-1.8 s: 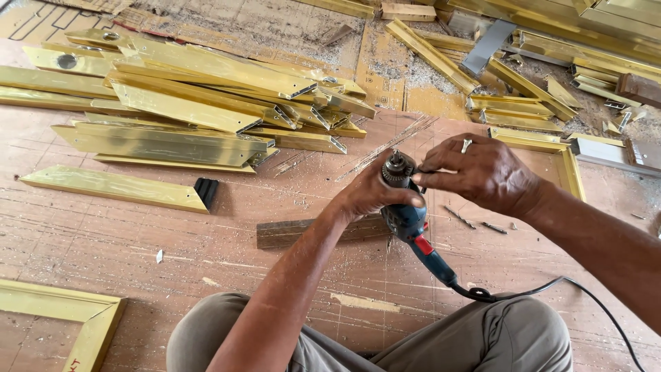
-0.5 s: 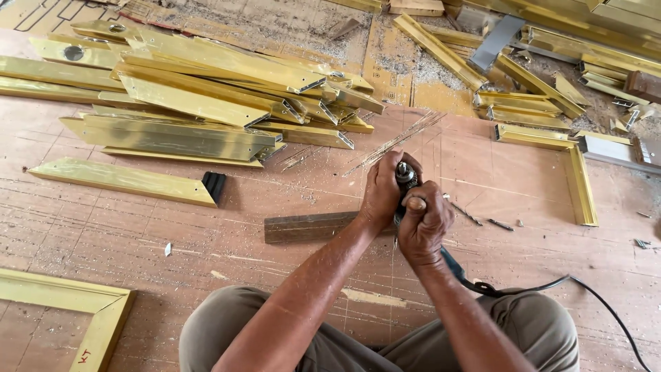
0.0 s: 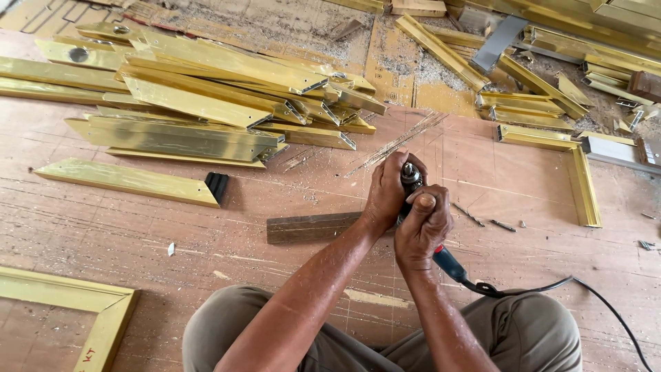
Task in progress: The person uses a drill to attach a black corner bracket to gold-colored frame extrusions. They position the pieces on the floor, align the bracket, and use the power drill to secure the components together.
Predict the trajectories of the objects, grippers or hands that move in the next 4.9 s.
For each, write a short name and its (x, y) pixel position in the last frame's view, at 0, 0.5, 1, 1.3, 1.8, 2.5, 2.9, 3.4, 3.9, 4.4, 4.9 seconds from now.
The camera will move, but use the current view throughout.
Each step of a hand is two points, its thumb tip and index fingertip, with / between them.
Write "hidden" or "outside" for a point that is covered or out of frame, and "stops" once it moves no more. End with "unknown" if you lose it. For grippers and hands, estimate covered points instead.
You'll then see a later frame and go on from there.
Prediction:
blue corded power drill: (413, 212) (415, 220) (419, 219) (421, 209) (422, 213) (424, 216) (423, 218) (420, 218) (422, 217) (412, 226) (415, 228)
small metal chuck key: hidden hidden hidden hidden (446, 189) (475, 185) (445, 182) (437, 177) (438, 175) (413, 190) hidden
left hand: (400, 154)/(419, 175) (391, 148)/(412, 174) (407, 146)/(421, 172) (408, 146)/(425, 174) (438, 187)/(421, 166) (437, 192)/(429, 175) (436, 195)/(427, 175) (432, 197)/(425, 175) (431, 199)/(429, 162) (395, 154)/(414, 175) (402, 154)/(422, 180)
right hand: (422, 196)/(412, 203) (420, 192)/(419, 197) (422, 195)/(422, 199) (440, 208)/(435, 212) (400, 230)/(435, 195) (476, 191)/(483, 179) (446, 200)/(438, 193) (440, 196)/(430, 193) (442, 197)/(430, 192) (417, 223)/(430, 207) (402, 226)/(420, 208)

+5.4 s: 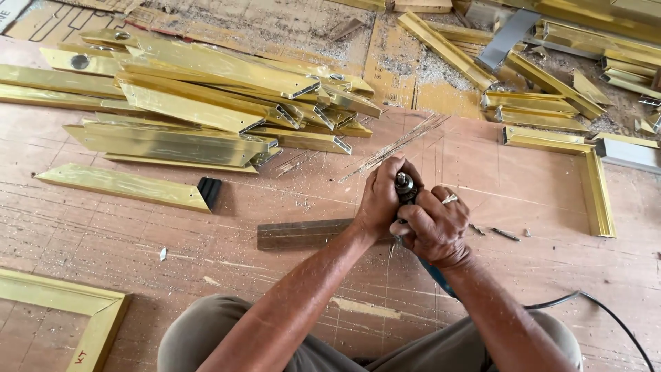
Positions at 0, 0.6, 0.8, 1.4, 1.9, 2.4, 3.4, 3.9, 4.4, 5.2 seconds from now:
blue corded power drill: (407, 212) (407, 234) (411, 236) (419, 226) (420, 221) (415, 214) (383, 223) (384, 224) (380, 225) (382, 237)
small metal chuck key: hidden hidden hidden (470, 191) (442, 196) (429, 188) (393, 166) (400, 170) (401, 176) (393, 170)
left hand: (395, 159)/(414, 183) (399, 151)/(422, 180) (409, 150)/(425, 183) (425, 180)/(417, 165) (432, 199)/(422, 178) (424, 175)/(410, 161) (407, 180)/(401, 152) (408, 185)/(409, 153) (373, 135)/(405, 159) (381, 141)/(400, 169)
right hand: (388, 226)/(408, 214) (399, 217)/(409, 211) (417, 220)/(416, 215) (450, 207)/(448, 206) (392, 234)/(429, 201) (385, 228)/(417, 194) (406, 180)/(397, 171) (414, 170)/(401, 176) (420, 178)/(399, 182) (392, 213)/(400, 198)

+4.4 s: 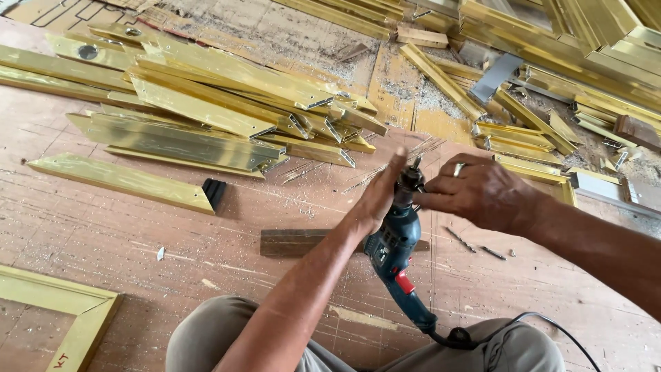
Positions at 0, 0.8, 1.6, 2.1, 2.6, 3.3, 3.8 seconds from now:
blue corded power drill: (395, 242) (395, 254) (393, 257) (393, 259) (396, 260) (405, 254) (382, 207)
small metal chuck key: (419, 196) (413, 190) hidden hidden hidden (500, 226) (497, 251)
left hand: (397, 156)/(419, 182) (400, 163)/(414, 190) (403, 172)/(412, 196) (401, 172)/(412, 197) (407, 175)/(416, 198) (440, 223)/(423, 203) (400, 148)/(378, 139)
right hand: (437, 199)/(418, 201) (411, 230)/(418, 216) (399, 236)/(416, 222) (392, 232)/(412, 223) (426, 226)/(416, 226) (505, 219)/(494, 214) (506, 257)/(504, 248)

